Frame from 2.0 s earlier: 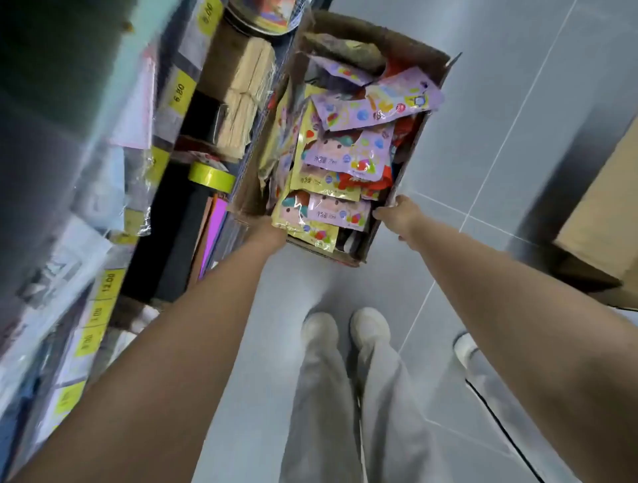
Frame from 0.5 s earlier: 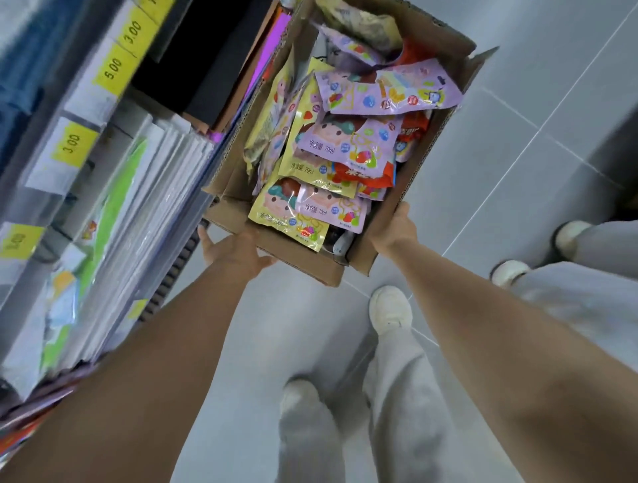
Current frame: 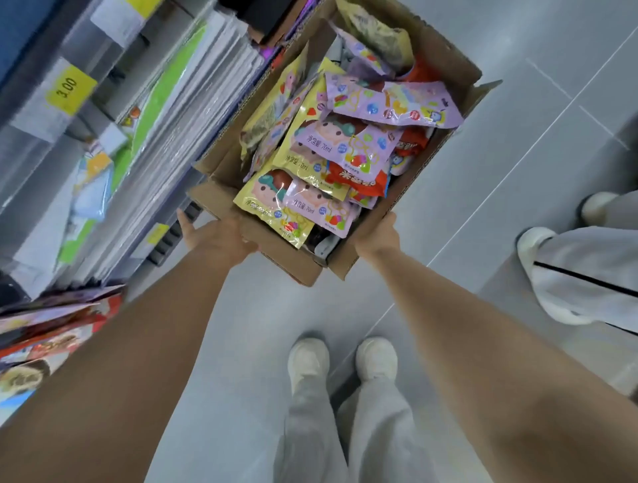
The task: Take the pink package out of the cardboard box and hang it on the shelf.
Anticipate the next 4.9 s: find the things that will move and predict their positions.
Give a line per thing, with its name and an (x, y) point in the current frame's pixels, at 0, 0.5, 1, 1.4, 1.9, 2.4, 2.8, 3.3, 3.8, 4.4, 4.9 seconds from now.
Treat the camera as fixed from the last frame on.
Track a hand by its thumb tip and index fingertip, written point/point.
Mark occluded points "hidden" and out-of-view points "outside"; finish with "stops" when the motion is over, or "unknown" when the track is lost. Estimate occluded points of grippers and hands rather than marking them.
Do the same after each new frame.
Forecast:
open cardboard box: (339, 137) (363, 123) stops
pink-lilac cartoon package: (394, 103) (394, 103) (394, 103) (357, 121) (352, 144) (263, 163) (144, 337) (1, 464) outside outside outside
pink-lilac cartoon package: (349, 146) (332, 158) (360, 161) (384, 187) (407, 194) (265, 332) outside outside outside outside outside
left hand: (260, 240)/(240, 230) (299, 153)/(279, 132) (355, 177)/(325, 159) (340, 113)/(324, 126) (334, 166)/(337, 155) (177, 366)/(149, 371) outside outside outside outside outside
right hand: (362, 236)/(380, 219) (362, 155)/(366, 171) (366, 191)/(371, 180) (384, 181)/(377, 210) (407, 199)/(405, 189) (267, 234)/(254, 255) outside outside outside outside outside

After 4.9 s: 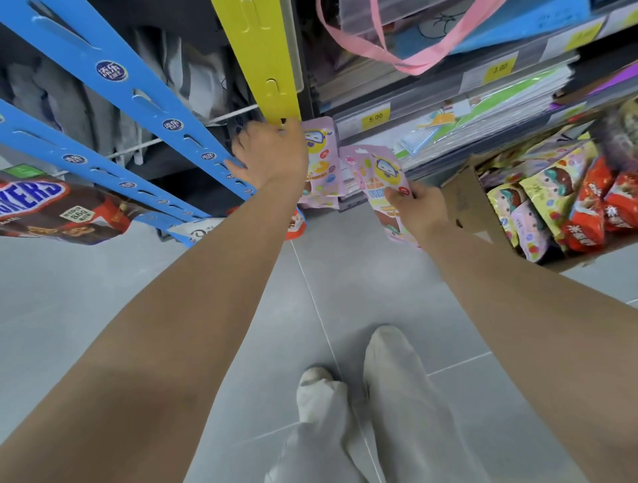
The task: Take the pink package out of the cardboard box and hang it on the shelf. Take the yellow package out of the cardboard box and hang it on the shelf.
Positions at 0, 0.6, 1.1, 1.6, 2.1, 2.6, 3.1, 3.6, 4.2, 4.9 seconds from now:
pink-lilac cartoon package: (317, 159) (212, 111) (212, 111) hidden hidden hidden hidden hidden hidden hidden
pink-lilac cartoon package: (384, 194) (380, 216) (348, 226) (320, 154) (319, 149) (315, 153) (304, 159) (264, 182) stops
left hand: (284, 124)/(276, 132) (327, 186)/(318, 131) (304, 148)/(302, 159) (271, 86)/(266, 71) (273, 79)/(265, 87) (262, 83)/(265, 96) (270, 115)/(242, 89) (400, 165)/(332, 147) outside/(636, 140) (551, 175)/(533, 161)
right hand: (391, 190)/(385, 188) (390, 200)/(391, 197) (342, 195)/(349, 194) (316, 119)/(324, 131) (327, 108)/(326, 127) (330, 110)/(326, 140) (326, 129)/(326, 157) (447, 183)/(451, 181) outside outside/(630, 185)

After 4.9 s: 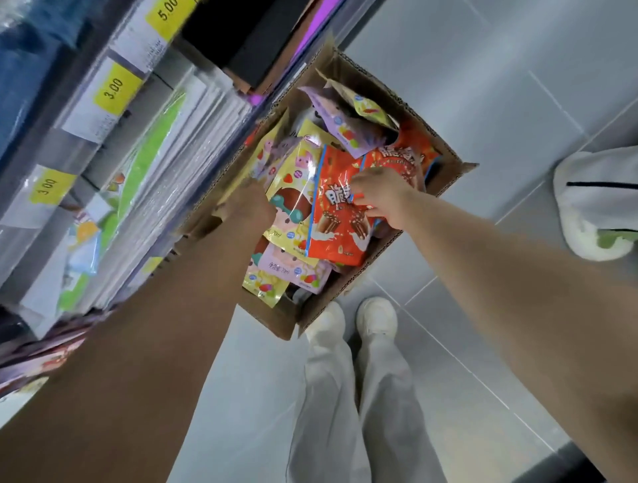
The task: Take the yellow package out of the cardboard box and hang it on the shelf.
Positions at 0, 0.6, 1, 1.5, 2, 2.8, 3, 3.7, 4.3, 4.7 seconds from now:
yellow cartoon package: (294, 197) (294, 197) (294, 197) (308, 206) (219, 201) outside outside outside outside outside
pink-lilac cartoon package: hidden (310, 193) (359, 210) (391, 224) (352, 219) hidden hidden outside outside outside
red snack bag: (340, 207) (347, 191) stops
left hand: (270, 210)/(254, 192) (297, 243)/(308, 210) (292, 198)/(266, 183) (293, 208)/(288, 212) (142, 241)/(154, 237) unknown
right hand: (353, 185)/(355, 185) (297, 185)/(303, 197) (367, 200)/(364, 202) (402, 211)/(397, 203) (336, 210)/(342, 207) unknown

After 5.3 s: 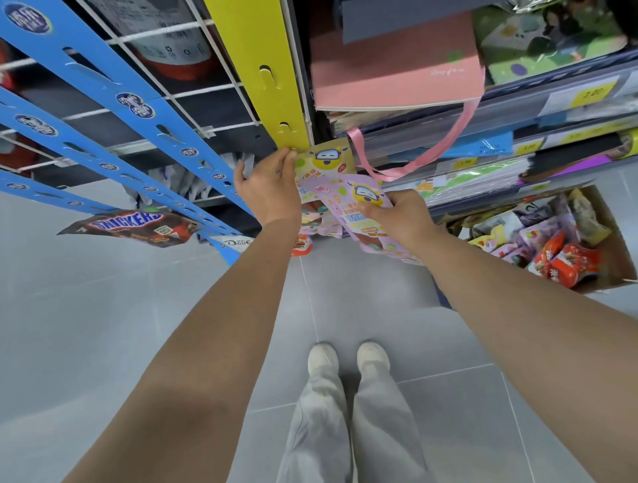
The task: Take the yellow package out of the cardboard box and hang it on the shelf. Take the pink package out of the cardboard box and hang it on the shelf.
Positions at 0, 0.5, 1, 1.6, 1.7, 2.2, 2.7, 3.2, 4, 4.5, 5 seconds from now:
yellow cartoon package: (325, 164) (323, 170) (320, 173) (330, 224) stops
pink-lilac cartoon package: (359, 214) (350, 214) (355, 221) (346, 226) (337, 226) (325, 180) (321, 171) (319, 170) (291, 207) stops
left hand: (291, 150)/(292, 154) (285, 151)/(293, 160) (292, 160)/(284, 164) (310, 200)/(310, 183) (297, 191)/(303, 181) (286, 151)/(271, 117) (279, 133)/(281, 139) (276, 126)/(276, 145) (342, 195)/(284, 170) (484, 240)/(465, 203) (526, 249)/(513, 231)
right hand: (358, 201)/(362, 203) (348, 205)/(352, 207) (354, 212)/(358, 212) (334, 217)/(339, 217) (320, 215)/(326, 216) (346, 182)/(343, 190) (348, 164)/(342, 181) (341, 159)/(342, 188) (362, 215)/(365, 202) (536, 264)/(540, 256) (615, 265)/(606, 257)

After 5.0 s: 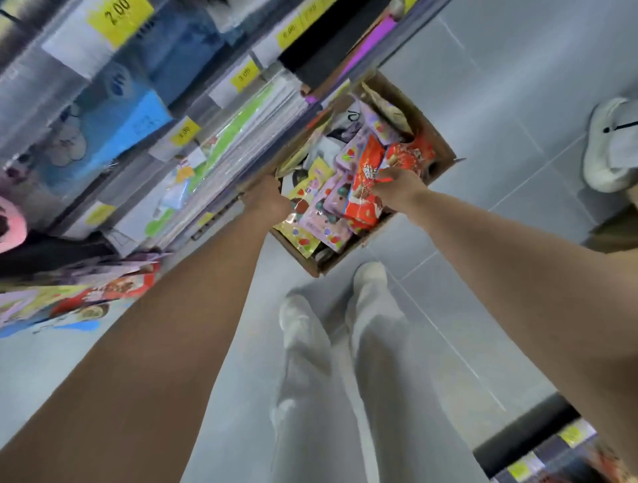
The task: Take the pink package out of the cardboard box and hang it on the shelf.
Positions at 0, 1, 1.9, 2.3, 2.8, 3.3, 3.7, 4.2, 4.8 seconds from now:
pale pink cartoon package: (324, 221) (320, 225) (292, 189) (290, 171) (277, 191) (244, 197) (99, 394) hidden outside
pink-lilac cartoon package: (340, 193) (340, 193) (337, 122) (354, 140) (349, 167) (334, 138) (257, 212) outside outside
left hand: (290, 206)/(278, 186) (323, 196)/(309, 201) (287, 175)/(294, 160) (305, 180)/(306, 147) (282, 146)/(290, 136) (250, 121)/(247, 94) outside unknown
right hand: (374, 185)/(376, 172) (379, 189)/(372, 193) (348, 103)/(340, 120) (366, 133)/(356, 130) (362, 159)/(350, 150) (355, 104)/(349, 108) (211, 225)/(246, 199) unknown

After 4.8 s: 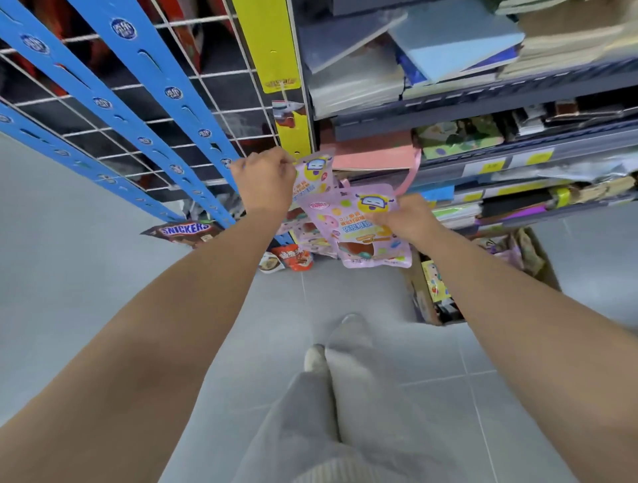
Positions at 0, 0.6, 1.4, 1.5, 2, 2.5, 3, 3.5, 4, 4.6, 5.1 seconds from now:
pale pink cartoon package: (309, 187) (319, 175) (341, 286) (341, 286) (348, 298) (345, 291) (348, 307) (324, 266) (311, 187) (325, 158) (323, 154)
pink-lilac cartoon package: (359, 226) (359, 208) (363, 262) (363, 274) (381, 307) (378, 311) (378, 305) (376, 255) (387, 223) (349, 216) (352, 204)
left hand: (277, 165)/(286, 162) (296, 148)/(295, 160) (315, 242)/(313, 246) (322, 259)/(319, 264) (347, 311)/(343, 305) (341, 319)/(344, 312) (333, 293)/(337, 285) (280, 256)/(300, 230) (279, 167)/(287, 154) (295, 151)/(300, 154) (296, 152)/(294, 156)
right hand: (364, 215)/(372, 214) (358, 194)/(362, 191) (369, 254)/(375, 266) (369, 267)/(371, 277) (385, 305)/(385, 307) (385, 307)/(385, 311) (386, 305)/(387, 308) (379, 246)/(386, 255) (402, 212)/(408, 228) (358, 195)/(361, 201) (354, 181)/(359, 192)

